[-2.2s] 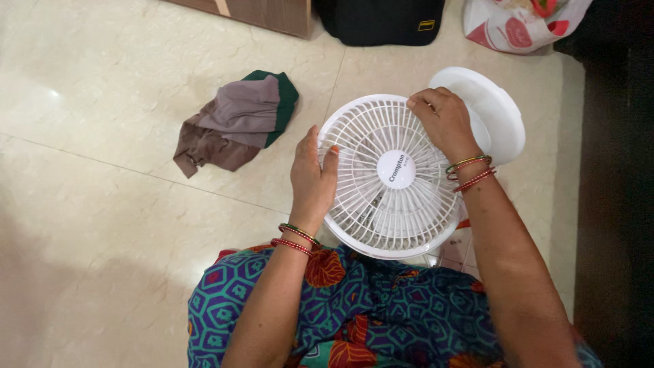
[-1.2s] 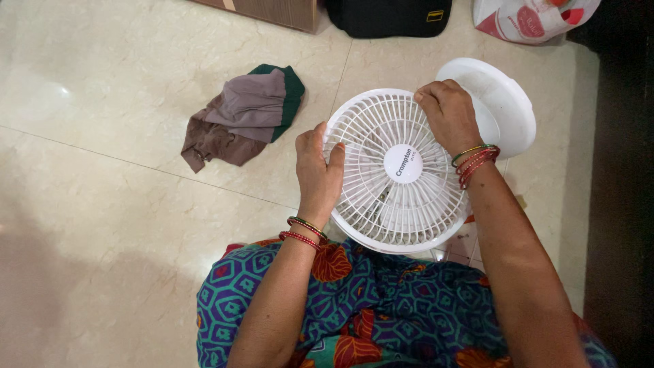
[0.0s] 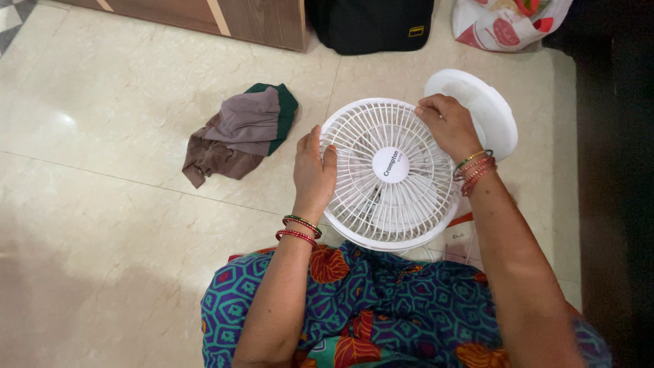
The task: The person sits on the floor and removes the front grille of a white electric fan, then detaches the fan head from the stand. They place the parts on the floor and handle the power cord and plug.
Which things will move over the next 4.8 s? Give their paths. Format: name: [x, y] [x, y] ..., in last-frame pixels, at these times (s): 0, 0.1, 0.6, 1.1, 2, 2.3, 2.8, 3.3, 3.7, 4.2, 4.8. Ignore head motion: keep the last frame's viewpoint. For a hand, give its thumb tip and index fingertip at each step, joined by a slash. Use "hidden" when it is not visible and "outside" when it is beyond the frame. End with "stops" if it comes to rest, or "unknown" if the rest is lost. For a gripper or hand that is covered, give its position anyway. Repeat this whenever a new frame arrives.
white round front fan grille: [389, 170] [389, 169] [387, 166] [385, 168] [389, 166] [386, 164] [384, 165] [386, 164] [383, 162] [378, 166] [373, 162]
left hand: [330, 148]/[317, 127] [329, 146]/[314, 127] [328, 145]/[313, 127] [322, 146]/[315, 131] [326, 148]/[319, 133] [326, 143]/[317, 129] [335, 146]/[318, 128] [300, 137]/[311, 132] [310, 141]/[313, 132] stops
right hand: [420, 111]/[423, 105] [435, 131]/[441, 116] [435, 154]/[446, 131] [464, 142]/[448, 131] [441, 154]/[451, 137] [387, 220]/[407, 173] [360, 238]/[373, 196] [451, 159]/[467, 142] [446, 160]/[452, 144] [449, 151]/[443, 152] [444, 147]/[429, 151]

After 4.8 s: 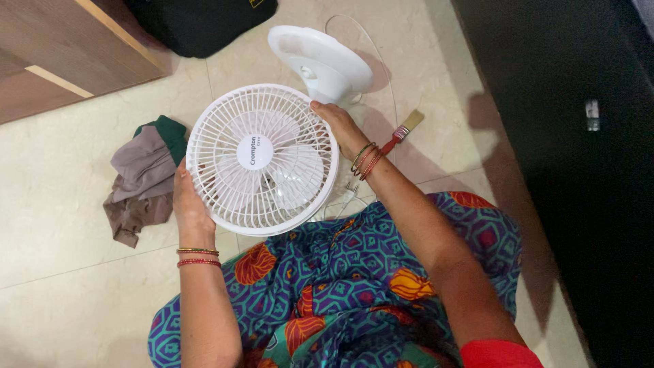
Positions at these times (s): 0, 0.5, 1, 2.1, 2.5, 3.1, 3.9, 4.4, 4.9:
white table fan body: [284, 128] [283, 127] [286, 127] [278, 128] [283, 128] [284, 128] [284, 132] [264, 134] [261, 134]
white round front fan grille: [259, 155] [260, 154] [265, 153] [261, 154] [264, 154] [265, 153] [285, 161] [281, 159] [285, 152]
left hand: [181, 169]/[191, 153] [183, 170]/[190, 153] [191, 173]/[192, 158] [191, 176]/[198, 163] [194, 175]/[201, 161] [194, 174]/[193, 160] [214, 198]/[218, 188] [183, 160]/[203, 166] [200, 175]/[212, 162]
right hand: [315, 104]/[308, 113] [317, 110]/[312, 115] [324, 110]/[315, 108] [309, 192]/[318, 171] [319, 200]/[327, 169] [338, 155]/[350, 124] [335, 117]/[328, 108] [349, 131]/[339, 124] [342, 113]/[328, 110]

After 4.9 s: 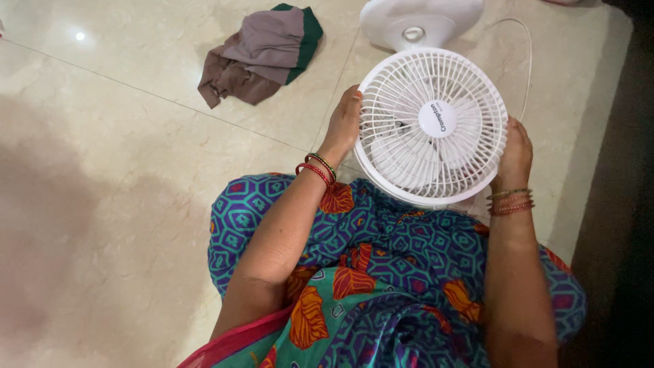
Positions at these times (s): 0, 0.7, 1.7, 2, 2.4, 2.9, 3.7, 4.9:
white table fan body: [427, 94] [426, 93] [426, 95] [427, 106] [424, 108] [423, 95] [422, 93] [435, 113]
white round front fan grille: [434, 123] [439, 121] [445, 118] [447, 120] [443, 123] [444, 119] [441, 120] [331, 9]
left hand: [357, 93]/[364, 89] [377, 90]/[371, 75] [370, 99]/[372, 72] [373, 102]/[376, 67] [380, 104]/[366, 71] [383, 102]/[368, 71] [373, 114]/[362, 93] [264, 64]/[274, 43]
right hand: [509, 122]/[495, 112] [530, 124]/[512, 111] [542, 130]/[516, 113] [539, 131]/[512, 118] [519, 132]/[518, 120] [510, 125]/[523, 116] [517, 127]/[519, 119] [557, 128]/[552, 122]

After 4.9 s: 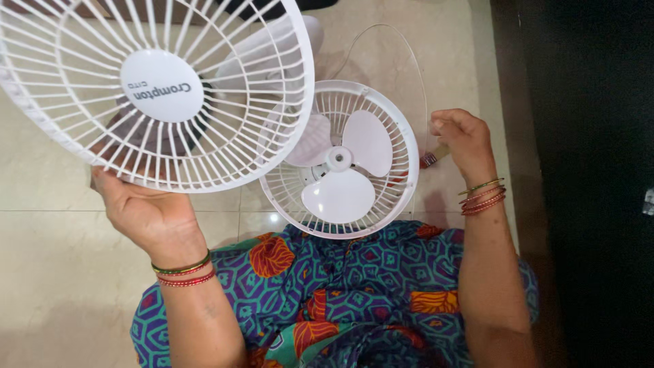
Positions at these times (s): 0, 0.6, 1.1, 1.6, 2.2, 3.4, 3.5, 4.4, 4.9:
white table fan body: [329, 138] [331, 137] [333, 137] [339, 160] stops
white round front fan grille: [158, 82] [149, 81] [150, 78] [239, 80] [279, 103] [333, 127] [383, 114] [368, 131] [348, 141]
left hand: [97, 166]/[101, 139] [109, 171]/[111, 144] [110, 175]/[108, 153] [173, 166]/[173, 149] [194, 154]/[201, 139] [214, 145]/[220, 119] [214, 151]/[220, 123] [227, 145]/[250, 130] [257, 156]/[258, 141]
right hand: [439, 123]/[434, 117] [415, 138]/[413, 131] [413, 135]/[414, 132] [378, 141]/[374, 124] [406, 121]/[393, 117] [457, 111]/[452, 83] [523, 94]/[514, 68] [444, 103]/[433, 88] [425, 105]/[415, 98]

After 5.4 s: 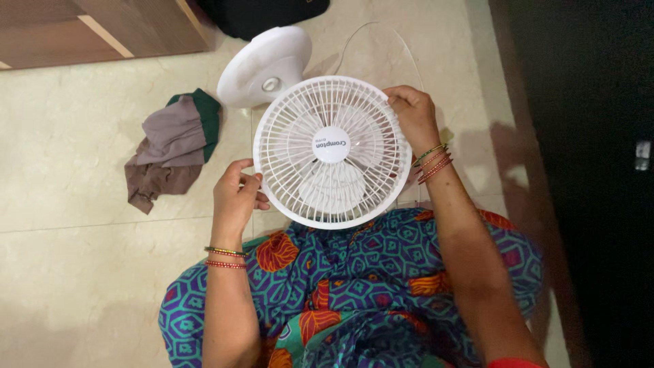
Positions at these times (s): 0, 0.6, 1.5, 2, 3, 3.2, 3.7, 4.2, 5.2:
white table fan body: [312, 125] [317, 109] [290, 132] [275, 142] [299, 141] [295, 145] [276, 158] [263, 164] [237, 169]
white round front fan grille: [331, 149] [329, 143] [332, 147] [336, 149] [334, 142] [331, 145] [330, 137] [336, 126] [332, 128]
left hand: [259, 175]/[258, 164] [265, 179]/[258, 167] [256, 173]/[252, 164] [259, 177]/[253, 173] [267, 132]/[280, 136] [263, 138]/[275, 138] [264, 146]/[275, 139] [276, 144]/[255, 128] [257, 166]/[254, 154]
right hand: [392, 99]/[383, 97] [375, 78]/[369, 78] [365, 78]/[361, 78] [360, 74]/[358, 77] [384, 139]/[376, 126] [384, 141]/[379, 125] [379, 120]/[374, 109] [394, 112]/[399, 91] [386, 106]/[385, 82]

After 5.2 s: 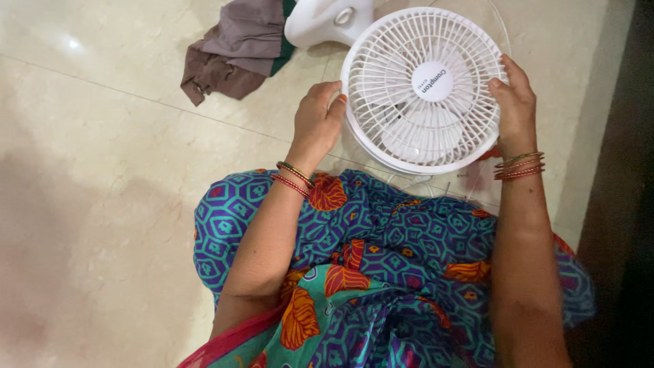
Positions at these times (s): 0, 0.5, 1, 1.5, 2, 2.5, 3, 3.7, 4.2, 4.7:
white table fan body: [393, 72] [388, 73] [390, 70] [393, 60] [391, 65] [396, 62] stops
left hand: [340, 98]/[339, 85] [326, 83]/[331, 72] [343, 92]/[339, 79] [350, 89]/[345, 61] [351, 81]/[346, 48] [356, 80]/[352, 45] [360, 77]/[357, 43] [361, 75]/[356, 45] [357, 79]/[354, 48] [361, 76]/[359, 50]
right hand: [493, 82]/[501, 57] [492, 81]/[495, 58] [497, 81]/[500, 59] [497, 83]/[504, 63] [479, 102]/[501, 79] [483, 101]/[507, 79] [485, 102]/[512, 81] [474, 105]/[501, 83] [476, 104]/[509, 85] [476, 104]/[509, 86]

